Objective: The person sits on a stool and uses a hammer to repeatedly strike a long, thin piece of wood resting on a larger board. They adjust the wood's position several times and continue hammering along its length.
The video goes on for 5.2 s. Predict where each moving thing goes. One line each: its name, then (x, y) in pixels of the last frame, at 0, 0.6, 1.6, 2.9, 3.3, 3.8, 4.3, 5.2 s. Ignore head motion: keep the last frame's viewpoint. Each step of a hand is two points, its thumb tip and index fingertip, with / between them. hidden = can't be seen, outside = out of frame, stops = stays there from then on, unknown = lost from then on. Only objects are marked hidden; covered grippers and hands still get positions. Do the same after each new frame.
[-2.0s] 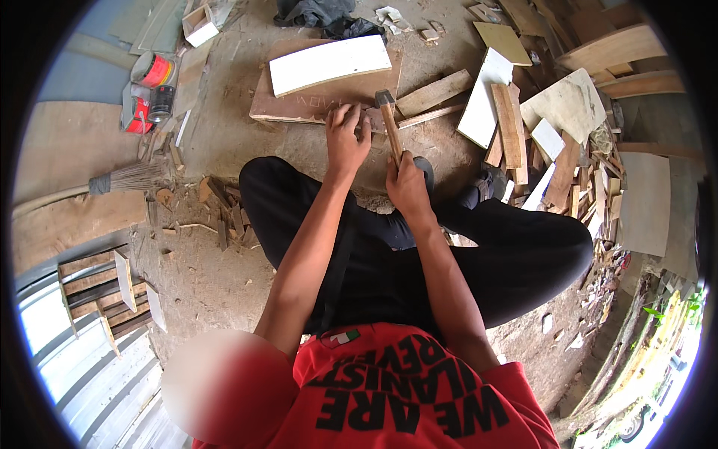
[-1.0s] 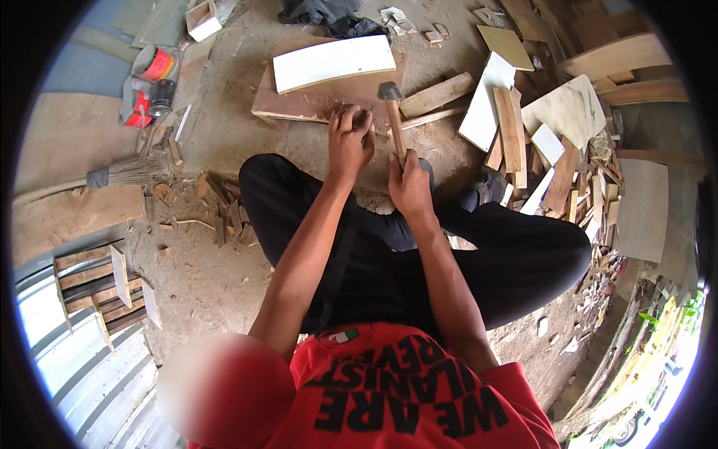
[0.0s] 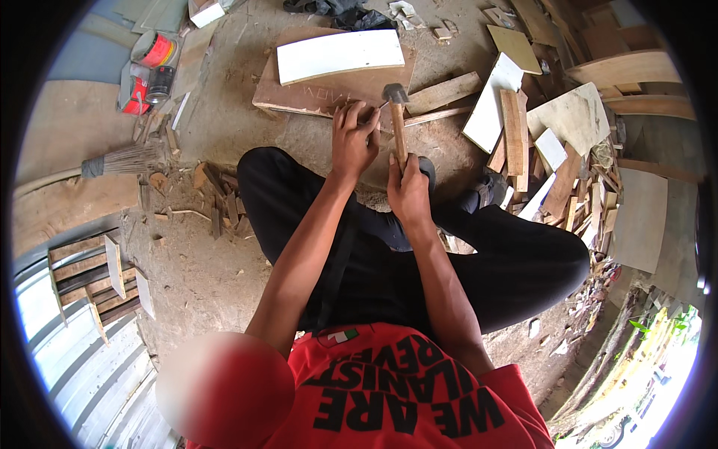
claw hammer with wooden handle: (398, 123) (399, 126) (402, 123) (396, 124) (397, 125) (398, 124) (399, 123) (423, 128)
left hand: (374, 127)/(379, 112) (376, 125)/(378, 112) (374, 130)/(378, 114) (374, 130)/(380, 116) (383, 130)/(380, 116) (381, 133)/(383, 117) (380, 132)/(382, 117) (363, 110)/(373, 100)
right hand: (393, 162)/(403, 169) (397, 161)/(406, 164) (398, 159)/(407, 163) (398, 162)/(408, 164) (397, 163)/(408, 165) (397, 161)/(408, 166) (397, 160)/(407, 162) (409, 155)/(409, 166)

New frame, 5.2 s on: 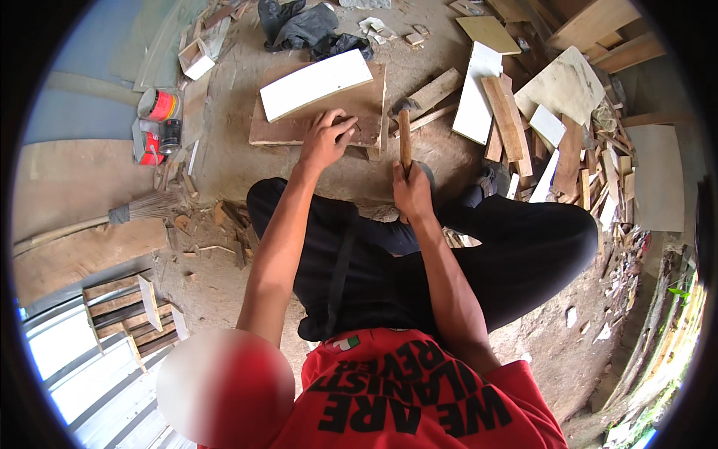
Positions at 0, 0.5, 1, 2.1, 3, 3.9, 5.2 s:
claw hammer with wooden handle: (405, 134) (405, 135) (389, 135) (382, 121) (395, 122) (386, 132) (394, 133)
left hand: (348, 130)/(355, 119) (358, 131)/(359, 115) (364, 124)/(360, 109) (365, 141)/(358, 123) (369, 141)/(360, 123) (370, 140)/(360, 121) (366, 129)/(361, 113)
right hand: (396, 162)/(401, 173) (394, 163)/(400, 174) (385, 171)/(394, 175) (381, 162)/(392, 163) (388, 162)/(398, 167) stops

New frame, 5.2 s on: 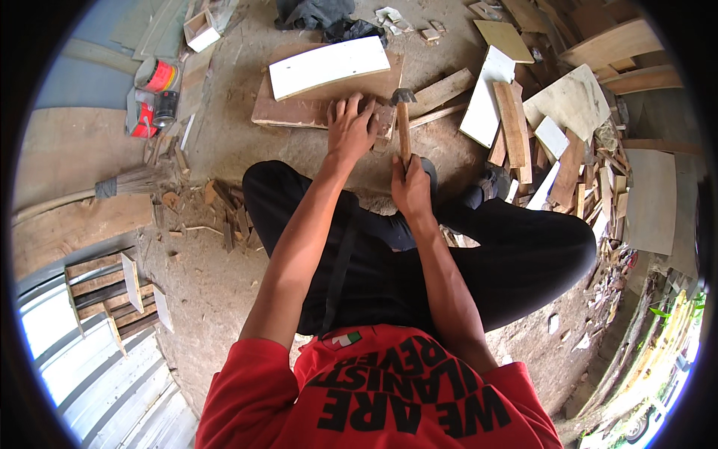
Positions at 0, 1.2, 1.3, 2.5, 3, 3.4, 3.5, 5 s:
claw hammer with wooden handle: (404, 126) (394, 128) (396, 128) (390, 118) (391, 116) (405, 121) stops
left hand: (375, 119)/(370, 101) (374, 130)/(370, 110) (374, 130)/(370, 110) (375, 124)/(371, 105) (376, 132)/(365, 111) (372, 112)/(369, 104) (371, 111)/(369, 105) (363, 85)/(336, 51)
right hand: (395, 159)/(405, 167) (389, 164)/(399, 168) (391, 164)/(401, 168) (391, 154)/(400, 155) (392, 153)/(402, 154) (397, 153)/(405, 162) (397, 152)/(406, 163) (391, 144)/(394, 154)

